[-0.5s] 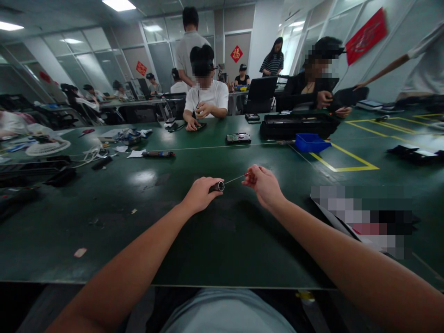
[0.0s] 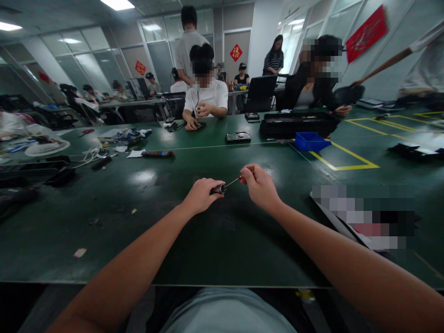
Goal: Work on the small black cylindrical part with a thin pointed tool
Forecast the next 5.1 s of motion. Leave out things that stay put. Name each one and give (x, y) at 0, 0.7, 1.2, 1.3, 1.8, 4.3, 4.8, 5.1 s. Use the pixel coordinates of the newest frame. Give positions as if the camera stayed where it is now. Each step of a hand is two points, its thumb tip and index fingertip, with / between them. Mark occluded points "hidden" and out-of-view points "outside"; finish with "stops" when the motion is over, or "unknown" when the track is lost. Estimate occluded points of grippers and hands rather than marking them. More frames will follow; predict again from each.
black cylindrical part: (218, 190) (209, 175) (215, 182) (223, 190) (206, 181) hidden hidden hidden
left hand: (222, 195)/(225, 185) (216, 178)/(216, 169) (226, 185)/(224, 185) (231, 195)/(229, 190) (216, 184)/(216, 183) unknown

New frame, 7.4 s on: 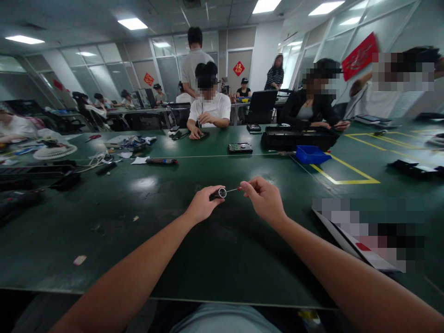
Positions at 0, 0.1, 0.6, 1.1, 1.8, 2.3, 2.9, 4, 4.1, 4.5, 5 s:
black cylindrical part: (218, 194) (218, 194) (218, 195) (220, 195) (222, 197) (222, 197) (220, 198) (221, 194) (226, 200) (224, 197) (171, 180)
small round metal cap: (223, 193) (222, 193) (222, 194) (224, 194) (227, 196) (226, 197) (226, 197) (231, 203) (231, 203) hidden hidden
left hand: (223, 200)/(225, 187) (223, 200)/(226, 188) (223, 200)/(226, 187) (224, 201)/(227, 188) (227, 201)/(230, 190) (226, 203)/(229, 191) (226, 204)/(229, 192) (226, 197)/(228, 195) (231, 205)/(231, 200) (229, 202)/(228, 199) (175, 169)/(177, 174)
right hand: (242, 182)/(245, 190) (241, 183)/(245, 192) (245, 183)/(240, 182) (247, 180)/(243, 183) (250, 178)/(247, 183) (253, 177)/(249, 181) stops

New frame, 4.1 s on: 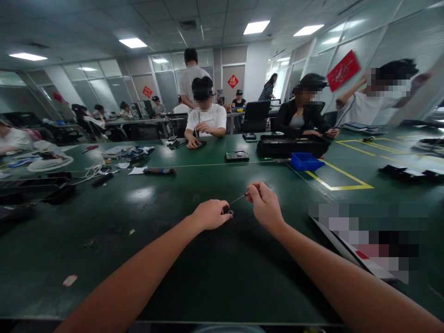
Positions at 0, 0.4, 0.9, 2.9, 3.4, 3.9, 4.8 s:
black cylindrical part: (225, 210) (223, 207) (169, 191) hidden hidden (29, 226) (217, 202)
small round metal cap: (230, 213) hidden hidden hidden hidden hidden (218, 201)
left hand: (230, 215)/(230, 210) (228, 212)/(227, 209) (173, 180)/(175, 185) unknown

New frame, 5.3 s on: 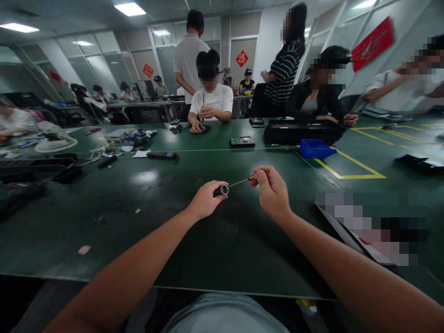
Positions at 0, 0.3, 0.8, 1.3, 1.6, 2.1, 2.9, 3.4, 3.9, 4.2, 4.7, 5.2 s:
right hand: (259, 171)/(253, 172) (250, 175)/(246, 176) (245, 179)/(245, 183) (248, 178)/(242, 179) (247, 177)/(245, 177) (253, 169)/(249, 178) (244, 176)/(245, 184) (247, 177)/(242, 183) (247, 177)/(243, 173) (249, 173)/(244, 178) (257, 167)/(253, 175) (249, 175)/(246, 179)

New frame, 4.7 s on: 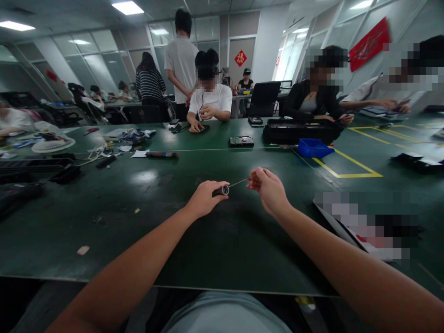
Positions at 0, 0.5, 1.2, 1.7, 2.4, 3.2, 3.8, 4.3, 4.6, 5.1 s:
right hand: (256, 166)/(252, 174) (248, 174)/(245, 178) (245, 173)/(248, 184) (248, 175)/(242, 175) (250, 170)/(247, 175) (251, 171)/(249, 176) (250, 174)/(247, 176) (248, 173)/(246, 179) (248, 176)/(244, 178) (247, 177)/(242, 176)

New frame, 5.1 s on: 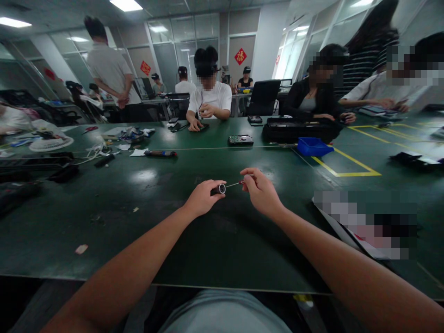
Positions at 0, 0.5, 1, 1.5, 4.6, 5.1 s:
thin pointed tool with red handle: (237, 183) (237, 181) (238, 181) (240, 180) (240, 174) (239, 174)
small round metal cap: (222, 189) (221, 186) (223, 187) (240, 199) hidden hidden
right hand: (245, 175)/(240, 175) (245, 173)/(241, 177) (248, 167)/(245, 176) stops

